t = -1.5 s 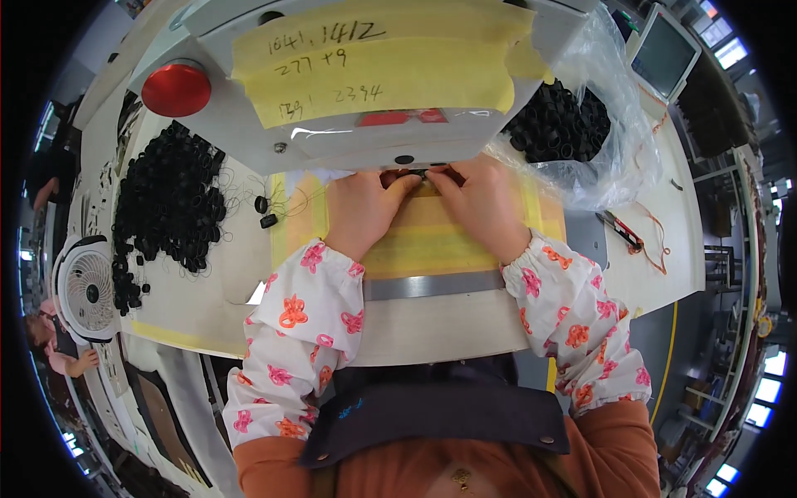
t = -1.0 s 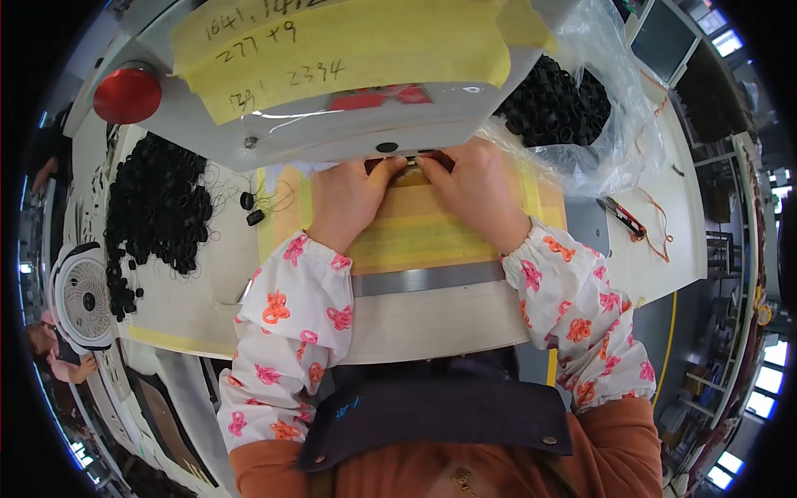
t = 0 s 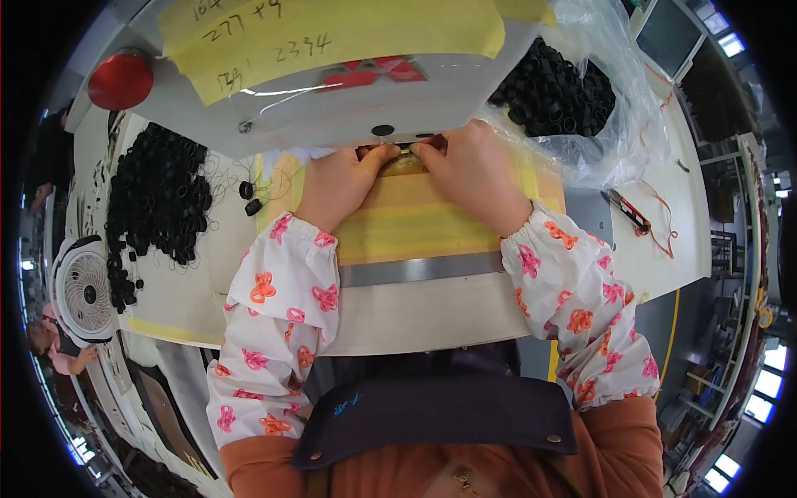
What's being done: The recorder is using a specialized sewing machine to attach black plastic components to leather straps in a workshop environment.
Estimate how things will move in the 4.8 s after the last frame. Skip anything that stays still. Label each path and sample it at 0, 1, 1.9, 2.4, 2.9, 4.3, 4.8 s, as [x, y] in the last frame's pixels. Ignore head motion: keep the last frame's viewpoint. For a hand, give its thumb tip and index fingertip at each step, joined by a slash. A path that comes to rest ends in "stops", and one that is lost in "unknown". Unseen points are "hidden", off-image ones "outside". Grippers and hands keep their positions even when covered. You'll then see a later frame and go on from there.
small black loop: [405, 148] [289, 172] stops
small black loop: hidden hidden [399, 156] [408, 148] hidden [407, 145] [311, 177]
left hand: [394, 149]/[386, 145] [418, 168]/[418, 167] [398, 170]/[393, 156] [402, 150]/[388, 152] [404, 149]/[391, 143] [392, 147]/[378, 152] [302, 170]/[295, 180]
right hand: [427, 145]/[435, 144] [433, 150]/[436, 148] [415, 164]/[425, 158] [425, 148]/[429, 144] [426, 145]/[432, 139] [421, 143]/[430, 139] [478, 111]/[476, 103]

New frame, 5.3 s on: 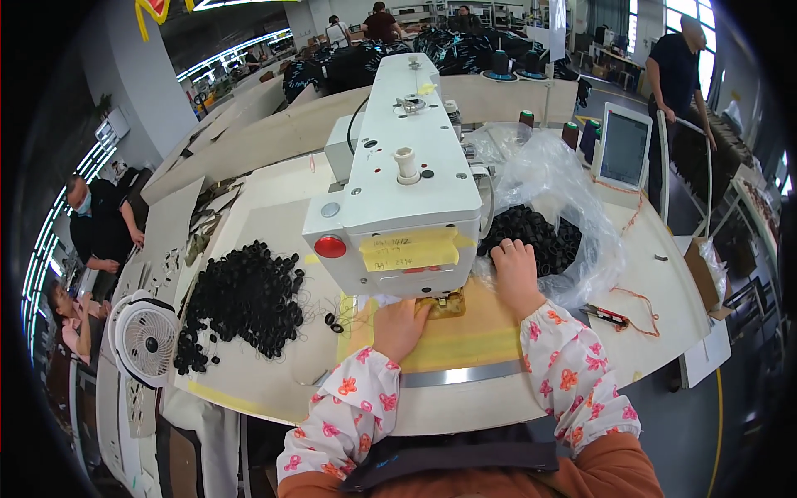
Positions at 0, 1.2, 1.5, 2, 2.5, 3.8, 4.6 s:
small black loop: hidden [453, 313] [451, 328] [444, 315] [447, 318] [442, 327] [450, 317]
left hand: [425, 307]/[418, 298] [443, 320]/[442, 312] [455, 336]/[451, 320] [443, 318]/[439, 316] [443, 323]/[441, 319] [435, 327]/[435, 324] [445, 325]/[439, 321]
right hand: [499, 265]/[496, 258] [457, 315]/[450, 306] [452, 325]/[452, 312] [450, 322]/[447, 314] [451, 322]/[452, 314] [449, 333]/[440, 317] [454, 323]/[450, 310]

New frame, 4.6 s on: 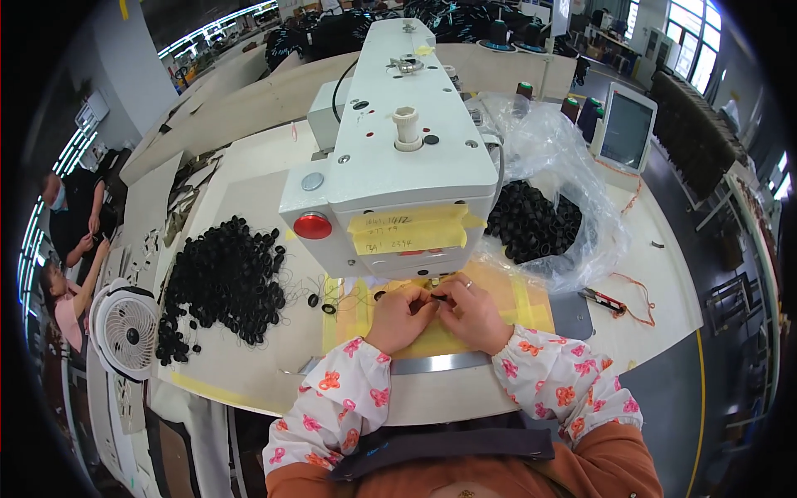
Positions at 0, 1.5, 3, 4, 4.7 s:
small black loop: [438, 298] [432, 285] [435, 279] [428, 276] [338, 304]
left hand: [433, 305]/[426, 301] [429, 292]/[422, 281] [427, 279]/[416, 275] [413, 284]/[407, 278] [428, 297]/[430, 295]
right hand: [443, 305]/[439, 292] [441, 290]/[444, 281] [446, 276]/[453, 274] [436, 279]/[447, 276] [426, 342]/[427, 333]

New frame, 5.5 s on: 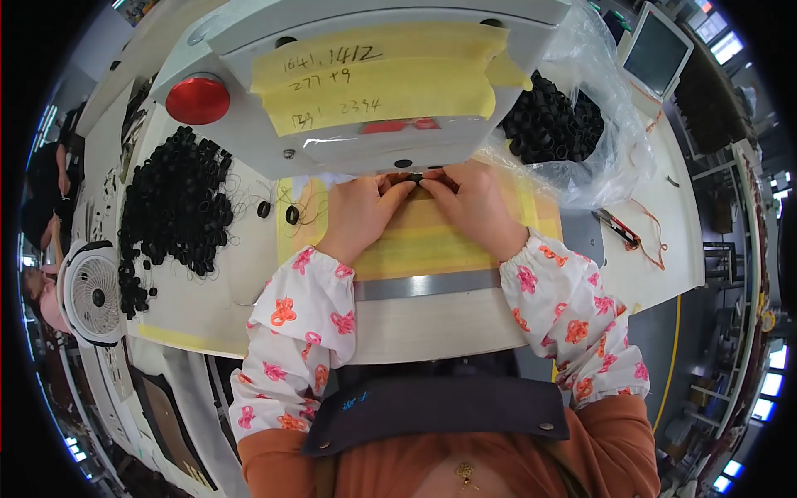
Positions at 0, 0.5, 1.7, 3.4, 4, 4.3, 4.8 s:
small black loop: [416, 178] [419, 177] [419, 175] [291, 213] stops
small black loop: hidden hidden hidden [444, 179] [431, 194] [426, 199] [418, 196]
left hand: [409, 186]/[399, 181] [408, 178]/[386, 190] [408, 176]/[394, 181] [399, 181]/[392, 174] [400, 184]/[393, 177] [430, 216]/[421, 192] [415, 203]/[409, 197]
right hand: [429, 183]/[435, 178] [434, 177]/[437, 173] [432, 173]/[442, 169] [445, 180]/[440, 167] [433, 194]/[428, 181] [430, 197]/[432, 183] [428, 202]/[425, 195]

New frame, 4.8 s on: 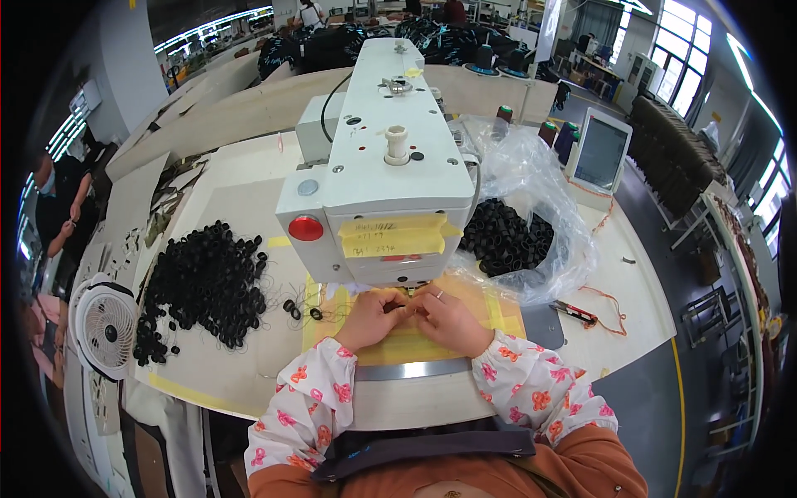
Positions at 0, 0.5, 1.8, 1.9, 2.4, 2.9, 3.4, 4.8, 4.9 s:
small black loop: [412, 308] [413, 304] [413, 293] [413, 293] [411, 294] [407, 292] [413, 281] [325, 311] [325, 311]
left hand: [410, 313]/[405, 308] [412, 308]/[409, 305] [401, 294]/[394, 289] [402, 295]/[395, 291] [403, 295]/[395, 290] [401, 294]/[392, 291] [403, 290]/[392, 287] [405, 311]/[406, 301] [405, 312]/[407, 301]
right hand: [420, 311]/[418, 306] [420, 310]/[419, 303] [424, 292]/[425, 288] [424, 292]/[426, 289] [421, 290]/[426, 289] [421, 290]/[427, 288] [424, 285]/[432, 285] [413, 301]/[419, 297] [413, 302]/[418, 299]

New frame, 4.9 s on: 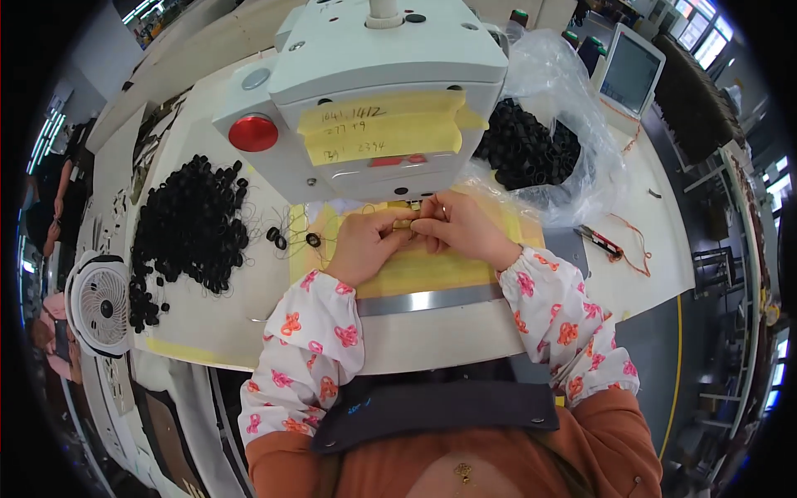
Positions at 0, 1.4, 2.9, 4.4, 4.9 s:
small black loop: [413, 224] [420, 208] [403, 228] [292, 259] [292, 259]
small black loop: hidden hidden hidden [426, 214] [425, 237]
left hand: [409, 233]/[411, 220] [404, 214]/[398, 212] [381, 232]/[362, 245] [397, 216]/[397, 215] [421, 247]/[423, 226]
right hand: [418, 221]/[424, 217] [433, 208]/[438, 204] [436, 205]/[445, 202] [429, 219]/[430, 202] [429, 229]/[431, 214]

